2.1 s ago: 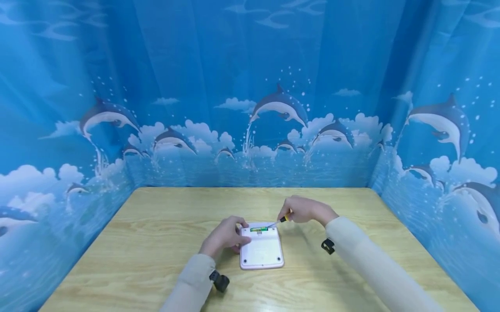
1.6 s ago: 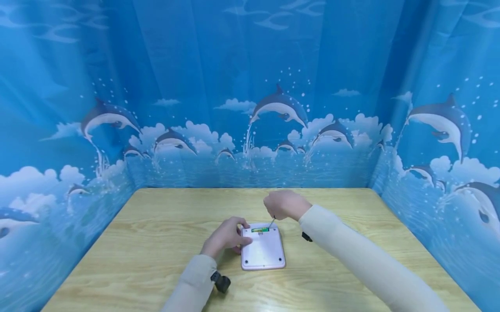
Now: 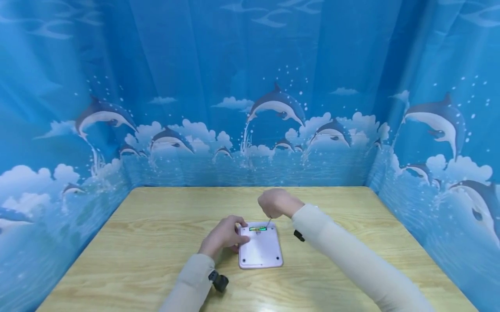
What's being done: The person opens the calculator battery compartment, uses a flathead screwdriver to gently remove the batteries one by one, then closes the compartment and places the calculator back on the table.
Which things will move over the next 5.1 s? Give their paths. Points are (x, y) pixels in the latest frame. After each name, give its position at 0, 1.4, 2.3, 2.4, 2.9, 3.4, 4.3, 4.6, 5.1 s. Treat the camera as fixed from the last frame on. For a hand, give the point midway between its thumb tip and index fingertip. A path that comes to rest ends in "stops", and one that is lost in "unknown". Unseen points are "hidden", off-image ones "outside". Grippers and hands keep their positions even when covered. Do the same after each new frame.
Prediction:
yellow-handled flathead screwdriver: (270, 219) (289, 221) (287, 222) (287, 222) (286, 214) (291, 213) (311, 217) (319, 217) (324, 218)
right hand: (269, 213) (283, 223) (282, 224) (282, 224) (281, 214) (288, 214) (310, 220) (317, 219) (324, 220)

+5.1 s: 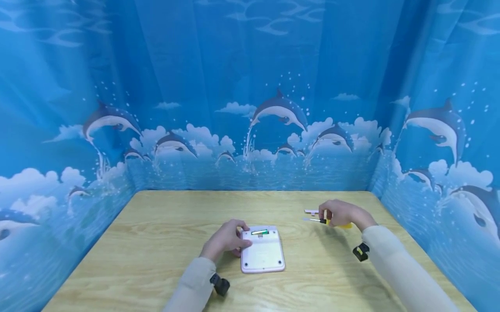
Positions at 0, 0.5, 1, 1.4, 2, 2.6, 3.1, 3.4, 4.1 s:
yellow-handled flathead screwdriver: (327, 222) (335, 223) (342, 226) (350, 227) (355, 227) (353, 224) (346, 219) stops
right hand: (327, 224) (337, 225) (344, 228) (352, 228) (356, 228) (354, 223) (346, 219) stops

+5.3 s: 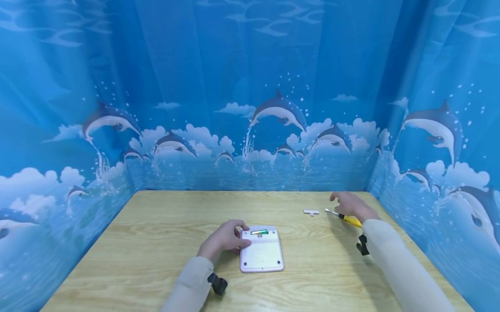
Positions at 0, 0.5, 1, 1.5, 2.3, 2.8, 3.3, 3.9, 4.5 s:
right hand: (333, 207) (309, 208) (291, 211) (280, 218) (269, 225) (262, 229) (258, 232) stops

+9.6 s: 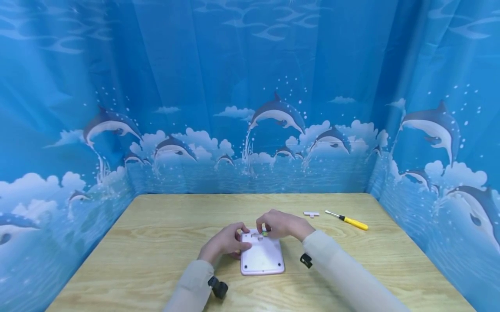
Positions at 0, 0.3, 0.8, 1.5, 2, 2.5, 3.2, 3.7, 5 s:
green battery: (266, 233) (269, 233) (274, 233) (284, 234) (291, 234) (297, 234) (306, 233) (315, 232) (330, 234)
right hand: (265, 235) (268, 235) (274, 236) (284, 236) (292, 236) (298, 236) (307, 236) (313, 234) (327, 234)

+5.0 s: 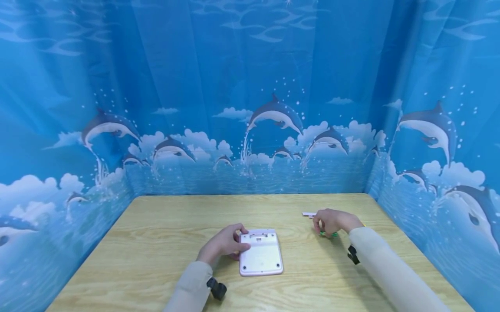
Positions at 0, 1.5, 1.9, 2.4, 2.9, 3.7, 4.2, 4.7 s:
green battery: (328, 234) (336, 233) (337, 234) (338, 233) (338, 233) (337, 232) (337, 232) hidden
right hand: (325, 235) (335, 234) (335, 234) (337, 234) (336, 234) (319, 223) (307, 215) (306, 215)

